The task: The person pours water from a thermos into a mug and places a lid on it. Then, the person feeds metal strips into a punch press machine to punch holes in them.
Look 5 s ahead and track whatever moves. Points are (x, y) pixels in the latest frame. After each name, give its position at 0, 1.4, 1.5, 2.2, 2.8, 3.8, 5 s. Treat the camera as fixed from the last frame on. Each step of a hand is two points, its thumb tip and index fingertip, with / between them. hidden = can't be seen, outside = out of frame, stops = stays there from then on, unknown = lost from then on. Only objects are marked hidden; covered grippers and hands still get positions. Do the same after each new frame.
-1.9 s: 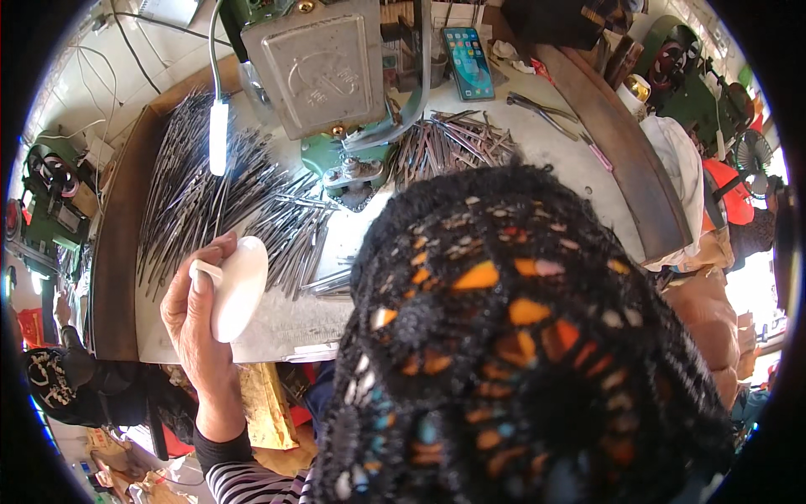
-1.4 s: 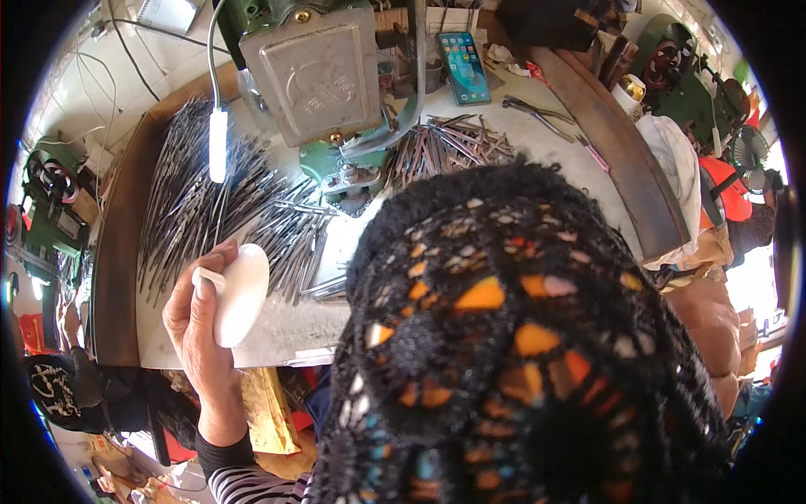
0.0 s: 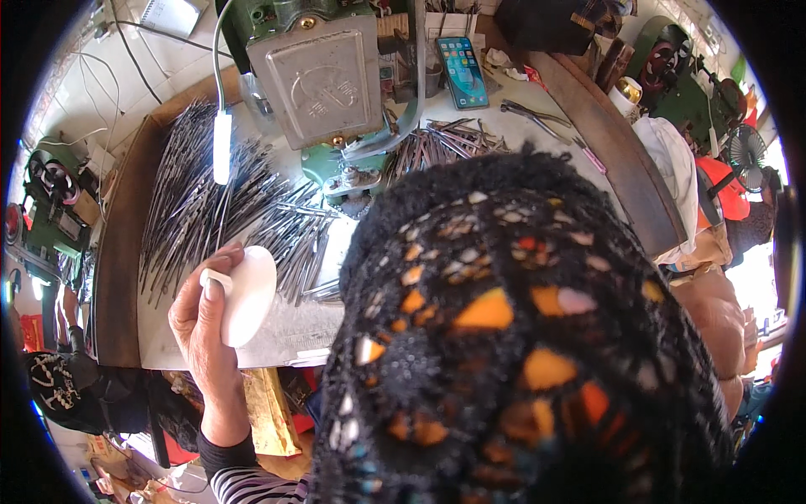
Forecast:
white mug with black crocheted sleeve: (516, 340) (497, 312) (515, 311) (513, 260) (407, 285) (442, 189) (507, 114)
white ceramic mug lid: (246, 296) (248, 296) (250, 293) (257, 277) (205, 304) (216, 283) (230, 277)
left hand: (213, 281)/(230, 261) (221, 281)/(233, 263) (221, 280)/(234, 261) (231, 262)/(245, 250) (177, 290)/(193, 272) (194, 268)/(208, 258) (208, 262)/(219, 250)
right hand: (726, 320)/(725, 316) (681, 324)/(706, 323) (705, 319)/(712, 327) (634, 352)/(637, 361) (492, 319)/(509, 266) (478, 223)/(491, 207) (535, 131)/(542, 134)

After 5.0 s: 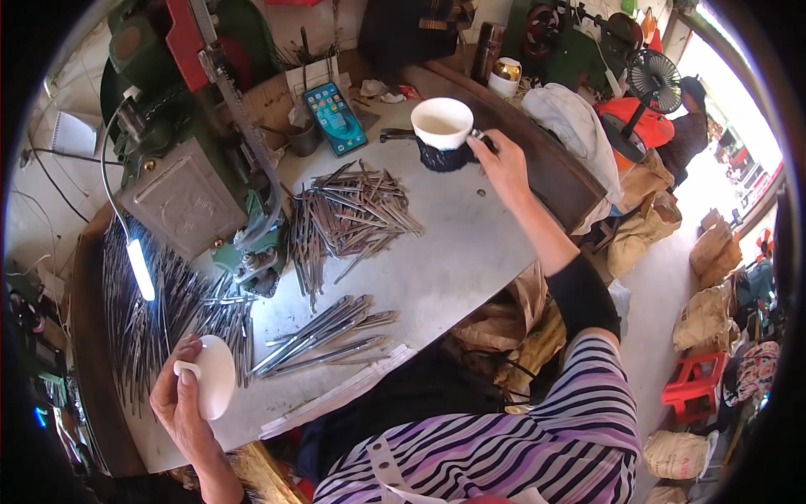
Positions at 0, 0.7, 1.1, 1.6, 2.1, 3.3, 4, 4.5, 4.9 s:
white mug with black crocheted sleeve: (443, 134) (422, 102) (420, 105) (414, 107) (445, 89) (428, 163) stops
white ceramic mug lid: (212, 377) (225, 352) (233, 352) (244, 355) (249, 361) (466, 272) (473, 259) stops
left hand: (184, 368)/(191, 350) (199, 340)/(207, 329) (206, 340)/(214, 327) (219, 345)/(224, 330) (224, 353)/(228, 337) (469, 257)/(460, 243) (476, 252)/(468, 239) (479, 262)/(472, 249) (482, 262)/(475, 249)
right hand: (471, 142)/(477, 142) (439, 104)/(449, 103) (434, 110)/(439, 112) (435, 114)/(443, 109) (461, 104)/(466, 97) (504, 145)/(497, 140) (509, 83)/(533, 75) (489, 81)/(528, 69) (498, 78)/(526, 76)

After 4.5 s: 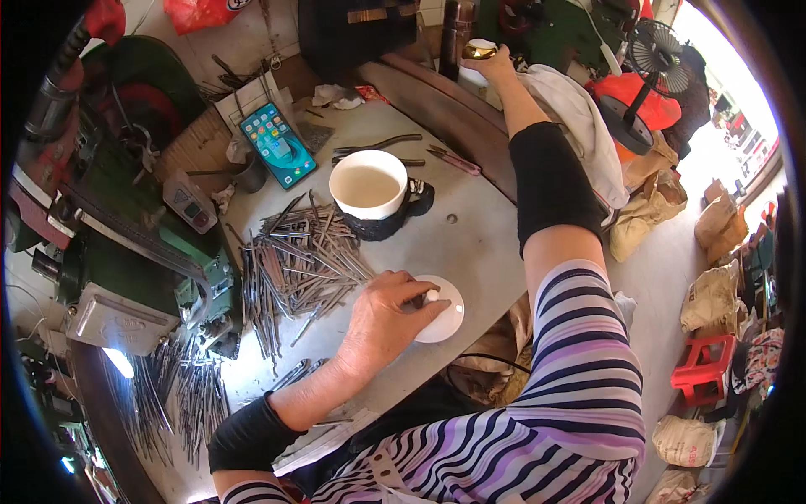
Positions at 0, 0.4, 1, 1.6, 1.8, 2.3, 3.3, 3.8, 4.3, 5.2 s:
white ceramic mug lid: (433, 309) (435, 306) (439, 303) (441, 297) (447, 295) stops
brown metal thermos: (453, 45) (453, 45) (453, 45) (451, 54) (456, 55) (454, 55) (453, 53) (459, 43) (487, 78) (489, 195)
brown metal thermos cap: (460, 10) (460, 10) (460, 10) hidden hidden hidden hidden hidden hidden (510, 102)
white jar with gold lid: (476, 66) (481, 67) (496, 73) (512, 62) stops
left hand: (439, 308)/(432, 291) (443, 308)/(436, 291) (444, 305)/(437, 288) (444, 302)/(441, 285) (449, 301)/(447, 283) (452, 301)/(447, 285) (451, 300)/(451, 282) (453, 296)/(448, 280) (455, 291)/(448, 272) (464, 246)/(448, 203)
right hand: (457, 64)/(504, 46) (468, 61)/(502, 55) (486, 49)/(522, 38) (448, 53)/(455, 25) (455, 45)/(462, 28) (468, 35)/(462, 36) (462, 26)/(453, 30) (482, 8)/(477, 11) outside (556, 134)/(539, 131)

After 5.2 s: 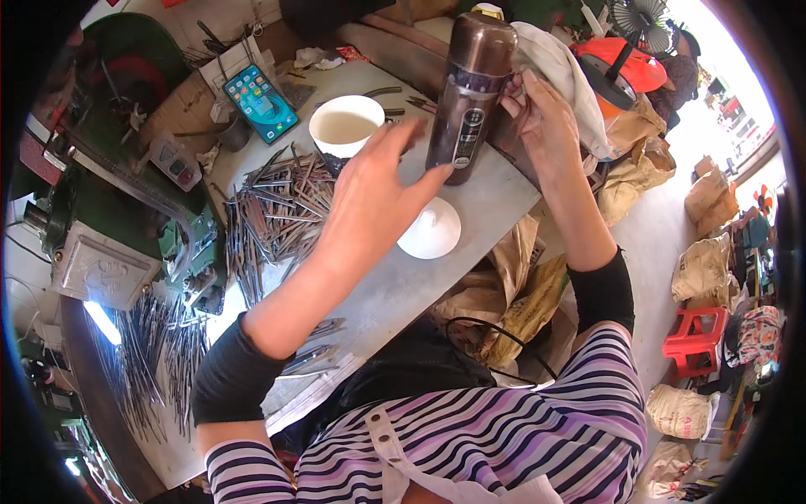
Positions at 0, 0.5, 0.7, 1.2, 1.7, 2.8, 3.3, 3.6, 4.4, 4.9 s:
brown metal thermos: (463, 122) (455, 128) (453, 130) stops
brown metal thermos cap: (482, 43) (462, 47) (458, 46) (463, 43) (469, 47) (473, 37) (539, 124) (497, 164) (495, 171) (495, 171)
left hand: (443, 176)/(425, 137) (490, 123)/(438, 74) (489, 125)/(435, 76) (490, 123)/(434, 79) (485, 129)/(445, 81) stops
right hand: (532, 75)/(515, 74) (520, 67)/(505, 63) (472, 42)/(488, 15) (436, 56)/(460, 18) (464, 62)/(468, 17) (454, 55)/(471, 4) (524, 132)/(541, 98) (489, 179)/(497, 143) (501, 46)/(491, 26) (497, 43)/(488, 30)

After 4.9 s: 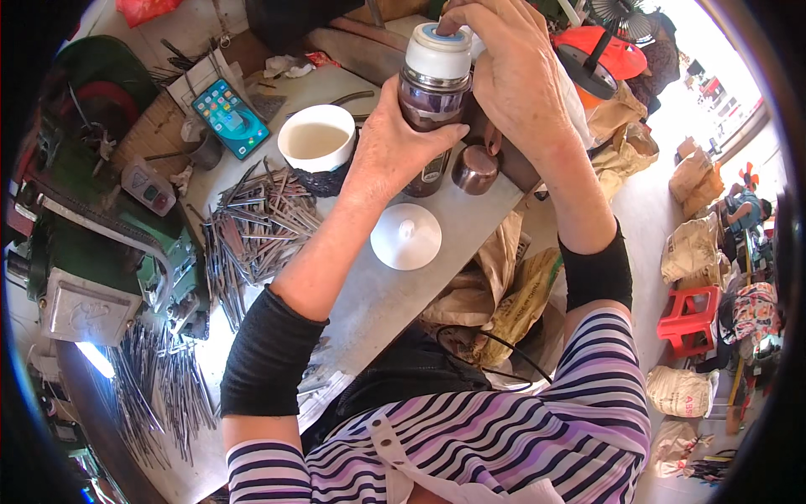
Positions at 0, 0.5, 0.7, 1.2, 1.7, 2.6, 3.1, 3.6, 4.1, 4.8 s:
brown metal thermos: (428, 139) (427, 139) (432, 133) (427, 121) (445, 135) (439, 134) (436, 127) (432, 121) (429, 117) (432, 115)
left hand: (463, 134)/(413, 81) (462, 135)/(414, 81) (461, 131)/(406, 77) (415, 229)/(385, 165) (350, 341)/(350, 296) (336, 367)/(338, 333) (337, 366)/(339, 337) (331, 368)/(331, 337) stops
right hand: (469, 38)/(459, 24) (471, 62)/(466, 23) (451, 109)/(478, 29) (412, 96)/(437, 60) (386, 127)/(403, 67) (387, 141)/(390, 88) (389, 142)/(387, 93) (390, 139)/(383, 93) (391, 135)/(380, 90) (392, 133)/(379, 88)

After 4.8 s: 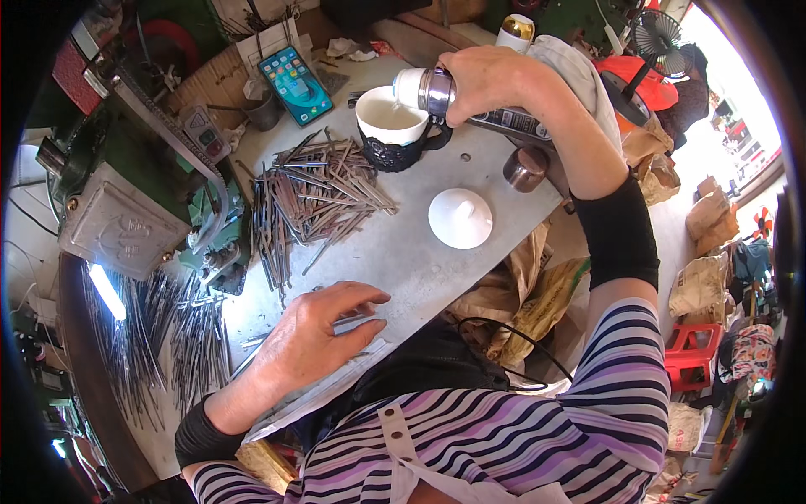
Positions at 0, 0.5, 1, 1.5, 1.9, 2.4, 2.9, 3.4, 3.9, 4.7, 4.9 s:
brown metal thermos: (494, 113) (491, 113) (491, 112) (494, 112) (491, 118) (496, 99) (477, 87) (468, 90) (468, 85) (467, 92) (468, 93)
brown metal thermos cap: (525, 169) (525, 169) (525, 169) (525, 169) (525, 169) (525, 169) (525, 169) (525, 169) (523, 163) (494, 19) (503, 22)
left hand: (377, 327)/(381, 298) (375, 327)/(380, 299) (375, 326)/(380, 299) (373, 325)/(377, 297) (374, 326)/(378, 299) (376, 323)/(381, 296) (380, 324)/(385, 297) (379, 326)/(383, 299) (400, 281)/(405, 251) (472, 88)/(421, 42) (493, 86)/(447, 45)
right hand: (461, 122)/(450, 81) (461, 121)/(451, 81) (459, 122)/(449, 83) (462, 123)/(453, 83) (458, 121)/(458, 78) (465, 62)/(475, 34) (465, 59)/(493, 35) (458, 62)/(485, 41) (509, 179)/(523, 127) (463, 28)/(471, 7) (478, 29)/(477, 9)

